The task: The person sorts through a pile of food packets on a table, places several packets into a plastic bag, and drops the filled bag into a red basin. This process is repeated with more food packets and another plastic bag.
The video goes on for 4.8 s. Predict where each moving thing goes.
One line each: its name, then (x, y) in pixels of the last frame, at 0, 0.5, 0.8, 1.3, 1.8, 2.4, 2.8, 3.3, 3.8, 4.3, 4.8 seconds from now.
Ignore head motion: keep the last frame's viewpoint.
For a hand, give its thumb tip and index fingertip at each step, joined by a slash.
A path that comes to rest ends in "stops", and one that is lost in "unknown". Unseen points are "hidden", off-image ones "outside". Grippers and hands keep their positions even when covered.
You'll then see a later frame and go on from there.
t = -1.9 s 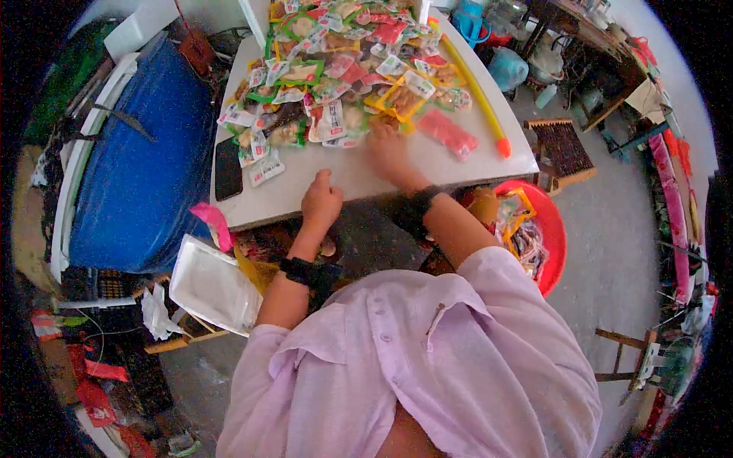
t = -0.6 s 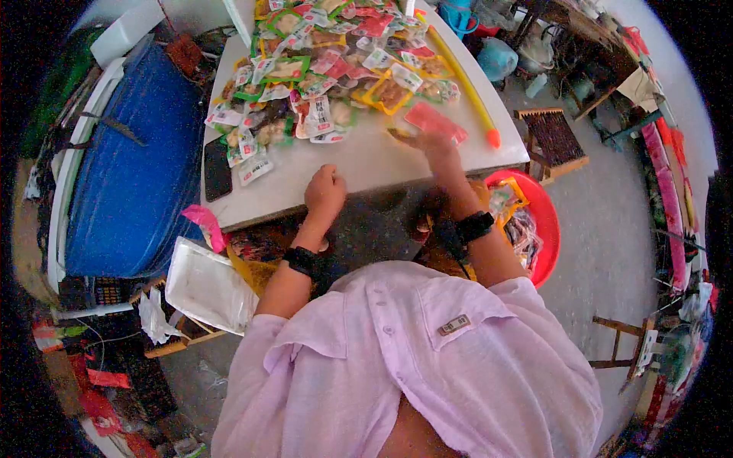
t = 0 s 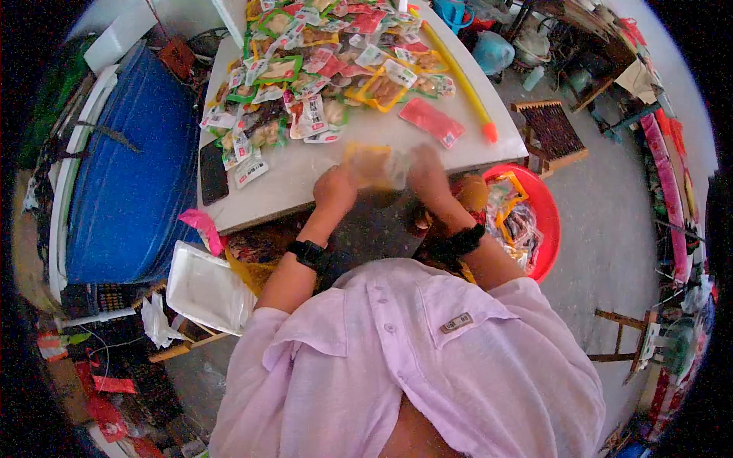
yellow-edged food packet: (374, 166) (374, 164) (402, 154) (387, 169) (355, 166) (325, 157) (320, 156) (322, 158) (322, 158) (322, 158) (329, 158)
yellow-edged food packet: (387, 85) (387, 85) (387, 85) (387, 85) (387, 85) (387, 85) (385, 87) (376, 145) (397, 180) (418, 164) (399, 167)
clear plastic bag: (349, 167) (348, 167) (350, 168) (353, 169) (347, 169) (333, 157) (329, 156) (328, 163) (328, 163) (335, 168) (337, 168)
left hand: (349, 175)/(345, 174) (349, 175)/(344, 174) (351, 173)/(344, 174) (353, 176)/(349, 164) (359, 179)/(357, 167) (353, 180)/(352, 177) (356, 181)/(352, 170) (372, 168)/(378, 152) (373, 178)/(369, 174) (364, 178)/(351, 169) (354, 177)/(348, 176)
right hand: (410, 166)/(408, 153) (394, 171)/(388, 161) (419, 159)/(415, 148) (401, 172)/(394, 165) (388, 178)/(390, 173) (379, 134)/(385, 130) (385, 117)/(388, 120) (391, 167)/(390, 163) (426, 168)/(420, 162) (445, 161)/(441, 158) (422, 169)/(422, 163)

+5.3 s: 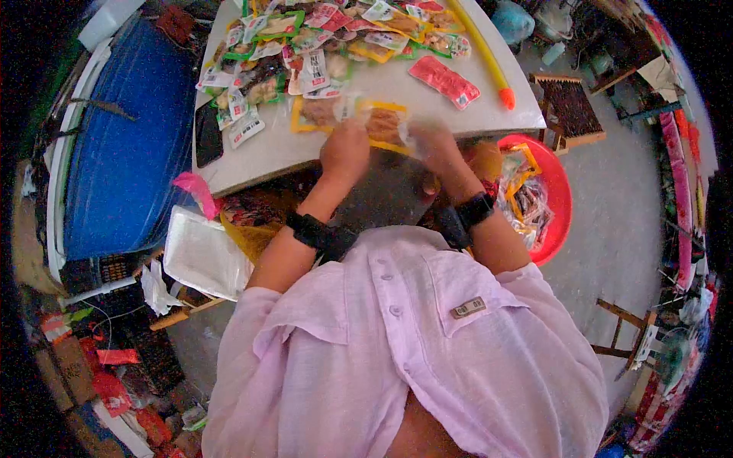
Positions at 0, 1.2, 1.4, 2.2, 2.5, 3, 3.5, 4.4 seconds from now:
yellow-edged food packet: (325, 113) (307, 109) (305, 107) (308, 114) stops
yellow-edged food packet: (387, 126) (311, 136) (308, 135) (309, 136) stops
yellow-edged food packet: (377, 47) (377, 47) (377, 47) (411, 91) (414, 84) (397, 128) (428, 132) (383, 135)
left hand: (361, 129)/(356, 130) (364, 140)/(357, 137) (361, 142)/(354, 136) (361, 147)/(352, 136) (370, 143)/(362, 130) (368, 129)/(369, 126) (365, 132)/(353, 121) (364, 149)/(360, 143)
right hand: (408, 135)/(406, 125) (389, 118)/(391, 116) (393, 84)/(396, 80) (419, 96)/(414, 84) (435, 84)/(413, 73) (430, 118)/(406, 112) (449, 134)/(446, 123) (395, 146)/(386, 135)

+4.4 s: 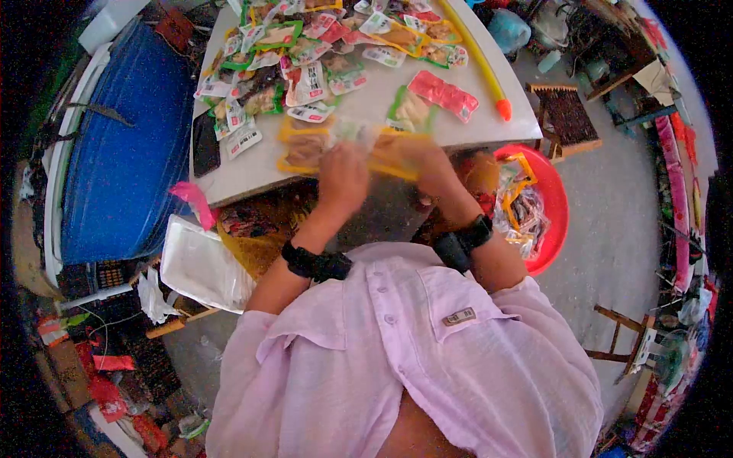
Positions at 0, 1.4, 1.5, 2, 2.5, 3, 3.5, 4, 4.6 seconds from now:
clear plastic bag: (326, 143) (309, 131) (318, 147) (373, 209) (578, 201) (537, 238) (529, 227) stops
left hand: (361, 162)/(357, 156) (296, 135)/(304, 124) (284, 129)/(298, 122) (362, 194)/(372, 190) (337, 190)/(341, 188) (332, 219)/(330, 217) (324, 222)/(324, 220) (231, 236)/(225, 232) (231, 269)/(221, 266)
right hand: (392, 159)/(383, 149) (419, 141)/(414, 134) (424, 134)/(422, 119) (420, 211)/(421, 200) (578, 202)/(576, 200) (551, 241)/(549, 244) (557, 257)/(557, 258) (501, 192)/(506, 182) (486, 179)/(488, 171)

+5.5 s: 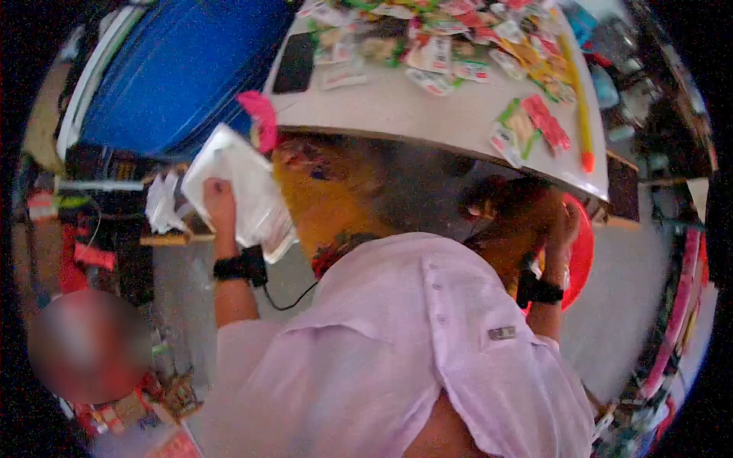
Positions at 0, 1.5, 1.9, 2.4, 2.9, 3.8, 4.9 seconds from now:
green-edged food packet: (513, 131) (526, 132) (545, 133) (525, 149) (508, 123) (501, 103) (501, 103)
green-edged food packet: (470, 61) (470, 61) (470, 61) (470, 61) (470, 61) (470, 61) (478, 97)
clear plastic bag: (246, 200) (447, 122) (447, 124) (452, 128) (459, 122) (440, 116) (424, 121)
left hand: (225, 182)/(222, 180) (441, 134)/(439, 127) (450, 140)/(446, 122) (460, 140)/(456, 119) (469, 143)/(469, 123) (424, 77)/(413, 65) (458, 80)/(458, 73)
right hand: (559, 207)/(562, 201) (498, 154)/(504, 149) (551, 152)/(545, 147) (510, 177)/(524, 164) (478, 162)/(486, 154) (480, 129)/(482, 123) (469, 130)/(466, 121)

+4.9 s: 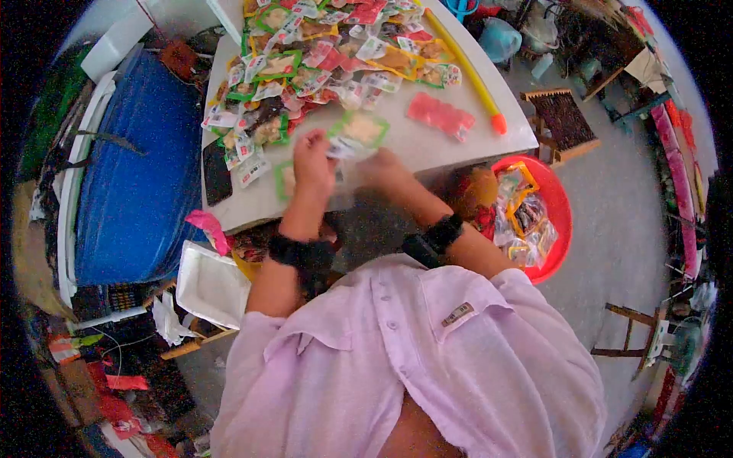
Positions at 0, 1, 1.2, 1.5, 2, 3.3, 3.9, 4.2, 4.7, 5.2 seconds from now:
green-edged food packet: (305, 180) (308, 173) (322, 169) (326, 170) (326, 168) (323, 155) (319, 152) (309, 153) (314, 153) (319, 153)
green-edged food packet: (356, 135) (392, 160) (400, 160) (399, 172) (348, 178) (330, 172) (321, 167) (312, 168) (321, 167) (320, 166)
clear plastic bag: (318, 183) (317, 174) (329, 171) (334, 171) (339, 175) (336, 166) (333, 162) stops
left hand: (326, 137)/(324, 130) (350, 175)/(345, 172) (363, 172)/(359, 170) (365, 180)/(361, 181) (369, 187)/(364, 186) (363, 186)/(363, 177) (359, 185)/(349, 172) (364, 195)/(347, 162) (329, 172)/(313, 147) (276, 81)/(271, 73)
right hand: (358, 170)/(355, 163) (414, 174)/(405, 169) (417, 174)/(410, 167) (417, 183)/(410, 180) (383, 193)/(377, 187) (369, 193)/(370, 188) (369, 182)/(368, 175) (352, 176)/(352, 171) (366, 163)/(368, 158) (382, 151)/(383, 142)

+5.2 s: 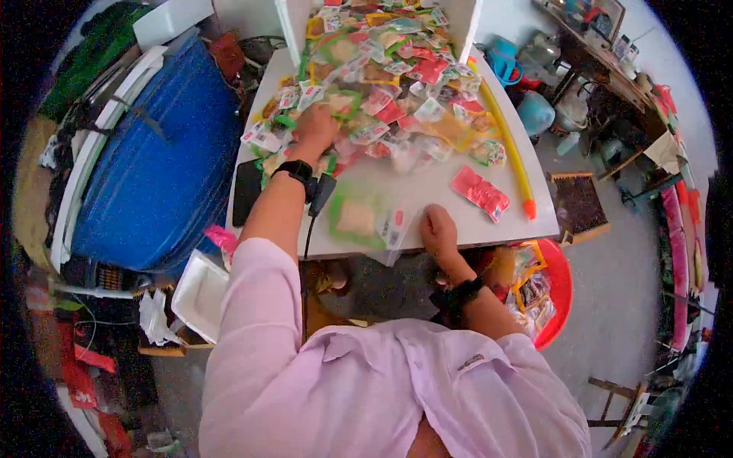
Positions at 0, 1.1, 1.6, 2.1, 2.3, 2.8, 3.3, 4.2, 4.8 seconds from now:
green-edged food packet: (334, 104) (341, 124) (422, 244) (457, 238) (447, 241) (432, 246) (412, 232) (382, 223) (375, 219)
left hand: (334, 120)/(329, 109) (320, 105)/(316, 112) (431, 277)/(441, 263) (404, 249)/(395, 232) (398, 241)/(390, 232) (391, 240)/(387, 238) (395, 249)/(392, 242) (398, 262)/(400, 252) (389, 271)/(394, 252)
right hand: (425, 220)/(427, 211) (425, 221)/(428, 214) (441, 255)/(430, 243) (477, 251)/(475, 236) (471, 253)/(467, 242) (458, 248)/(451, 242) (421, 249)/(416, 239) (413, 256)/(419, 254) (426, 240)/(428, 224)

